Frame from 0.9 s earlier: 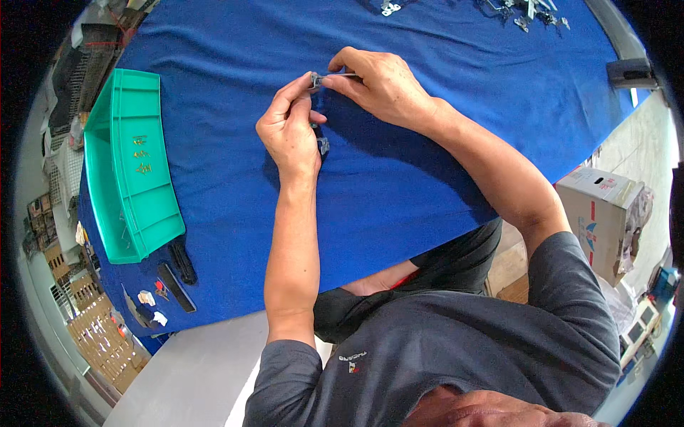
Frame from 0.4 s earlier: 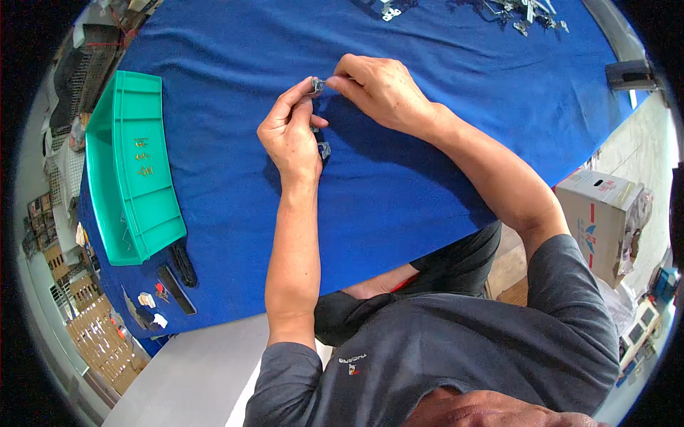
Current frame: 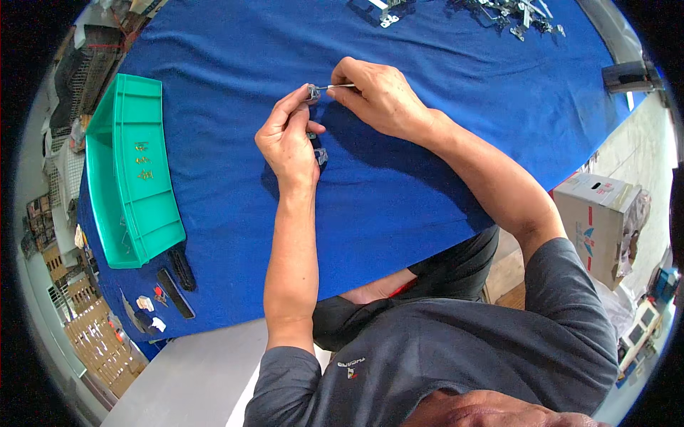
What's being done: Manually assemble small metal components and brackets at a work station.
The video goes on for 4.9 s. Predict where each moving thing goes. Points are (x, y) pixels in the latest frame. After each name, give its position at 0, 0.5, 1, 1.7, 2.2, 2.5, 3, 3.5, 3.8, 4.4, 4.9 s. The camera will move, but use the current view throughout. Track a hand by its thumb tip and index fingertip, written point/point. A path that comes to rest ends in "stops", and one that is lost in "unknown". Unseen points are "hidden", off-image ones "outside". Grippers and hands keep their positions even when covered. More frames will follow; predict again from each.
flat metal bracket: (315, 124) (318, 125) (319, 125) (319, 125) (319, 125) (319, 124) (319, 125) (318, 125) (322, 123) (223, 146) (172, 165)
thin metal hand tool: (342, 85) (343, 88) (343, 89) (342, 89) (342, 89) (343, 89) (343, 89) (348, 82) (351, 79) (357, 72) (367, 61)
left hand: (306, 104)/(307, 85) (306, 105)/(308, 87) (306, 107)/(313, 89) (306, 106)/(313, 87) (310, 103)/(315, 86) (307, 103)/(311, 85) (307, 106)/(312, 86) (305, 107)/(310, 87) (310, 105)/(315, 84) (205, 113)/(212, 97) (238, 156)/(229, 139)
right hand: (333, 93)/(344, 84) (330, 96)/(338, 88) (331, 96)/(339, 88) (329, 96)/(340, 88) (329, 96)/(344, 92) (329, 94)/(341, 88) (328, 93)/(341, 89) (329, 95)/(340, 86) (335, 89)/(341, 83) (345, 69)/(351, 62) (353, 57)/(356, 50)

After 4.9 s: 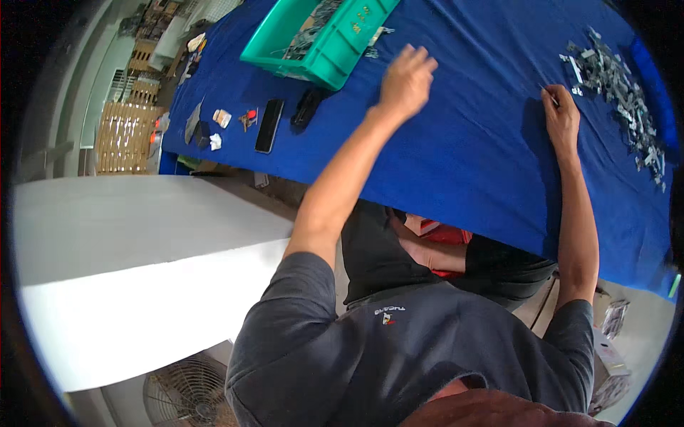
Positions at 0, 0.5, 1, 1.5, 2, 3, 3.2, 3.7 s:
thin metal hand tool: (552, 97) hidden hidden hidden (592, 120) (583, 123) (585, 128) (595, 140)
flat metal bracket: (576, 70) (576, 70) (576, 70) (576, 70) (576, 70) (568, 68) (560, 71) (568, 142)
left hand: (429, 78)/(434, 63) (433, 160)/(435, 145) (433, 157)/(435, 141) (430, 158)/(431, 139) (430, 164)/(431, 143) (573, 87)/(566, 48) (560, 85)/(554, 46) (564, 160)/(574, 119)
right hand: (542, 90)/(545, 88) (587, 118)/(591, 107) (592, 185)/(608, 167) unknown

